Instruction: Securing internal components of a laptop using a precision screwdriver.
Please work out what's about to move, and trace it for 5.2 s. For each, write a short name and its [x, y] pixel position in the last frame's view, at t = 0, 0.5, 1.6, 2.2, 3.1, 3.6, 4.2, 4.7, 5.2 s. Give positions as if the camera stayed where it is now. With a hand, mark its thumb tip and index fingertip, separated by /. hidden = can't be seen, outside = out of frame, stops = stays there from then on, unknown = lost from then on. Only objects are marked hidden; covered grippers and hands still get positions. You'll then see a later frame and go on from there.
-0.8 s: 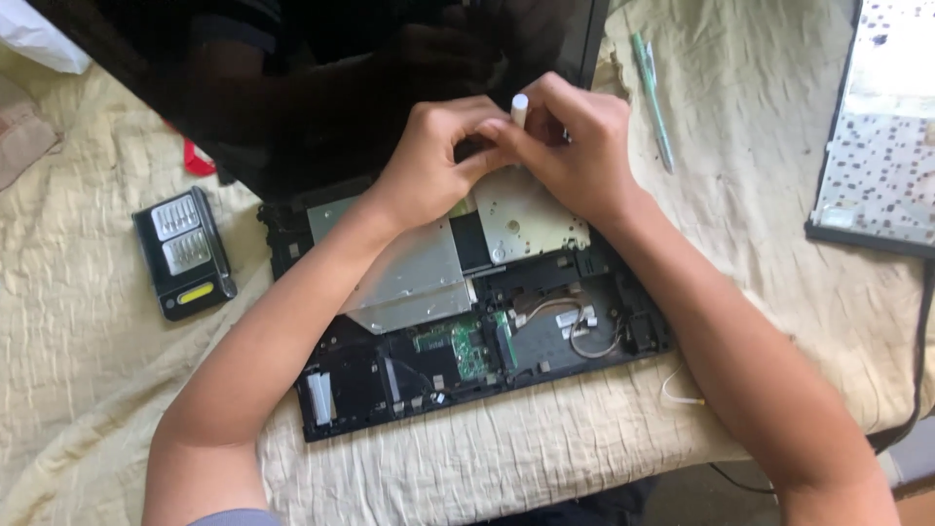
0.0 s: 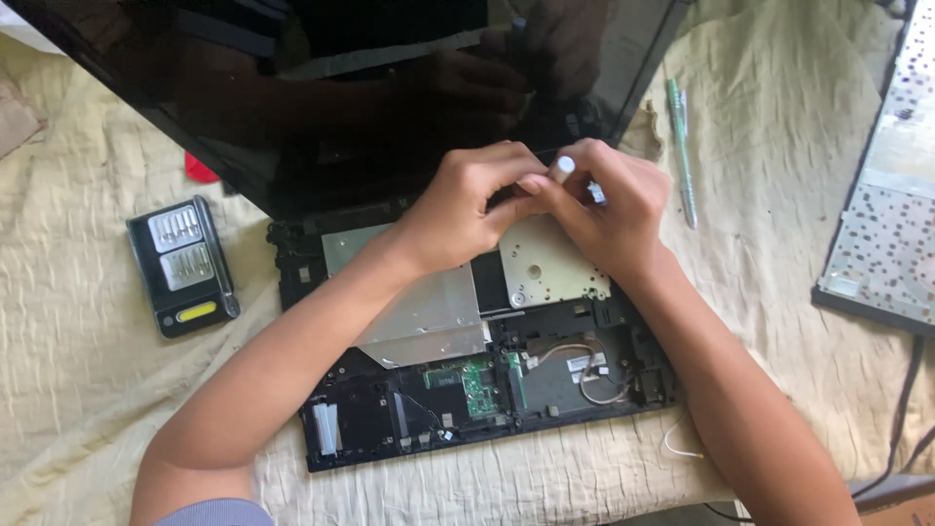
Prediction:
precision screwdriver with white cap: [560, 172] [562, 172] [554, 172] [540, 183] [564, 184] [551, 186] [535, 189] [546, 181] hidden
left hand: [557, 191]/[548, 199] [551, 190]/[547, 195] [544, 187]/[549, 198] [546, 189]/[553, 194] [555, 214]/[559, 183] [552, 205]/[565, 175] [561, 228]/[558, 187] [539, 198]/[560, 198] [535, 189]/[573, 177]
right hand: [529, 175]/[555, 173] [533, 173]/[557, 172] [545, 173]/[541, 168] [544, 175]/[533, 169] [530, 159]/[594, 202] [546, 157]/[587, 185] [557, 179]/[548, 173] [533, 179]/[542, 159] [603, 197]/[582, 199]

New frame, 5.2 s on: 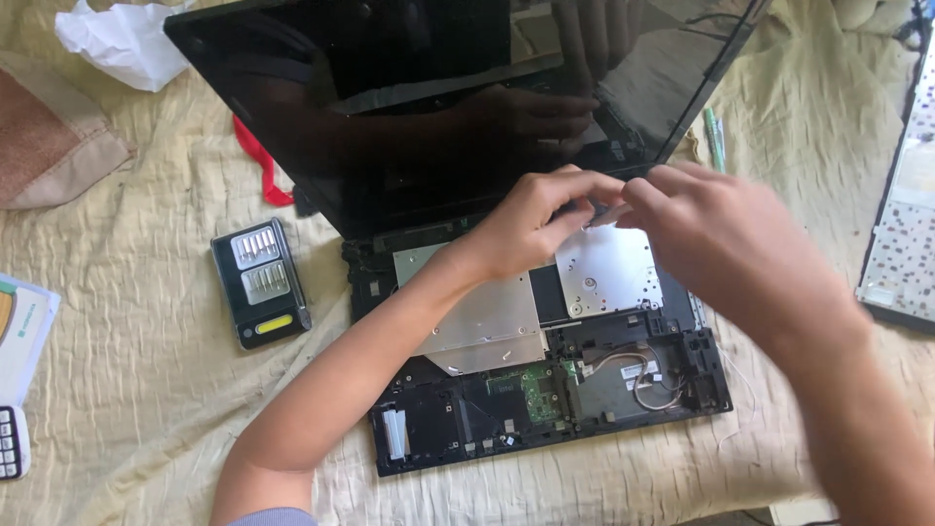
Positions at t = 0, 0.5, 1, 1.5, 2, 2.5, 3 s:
left hand: [595, 208]/[633, 198] [543, 180]/[579, 161] [524, 169]/[565, 176] [521, 173]/[562, 180] [517, 169]/[544, 190] [513, 165]/[540, 192] [520, 183]/[535, 203]
right hand: [659, 215]/[640, 217] [615, 203]/[637, 223] [612, 229]/[619, 238] [614, 244]/[620, 246] [606, 234]/[609, 241] [595, 218]/[614, 234] [670, 153]/[674, 176]

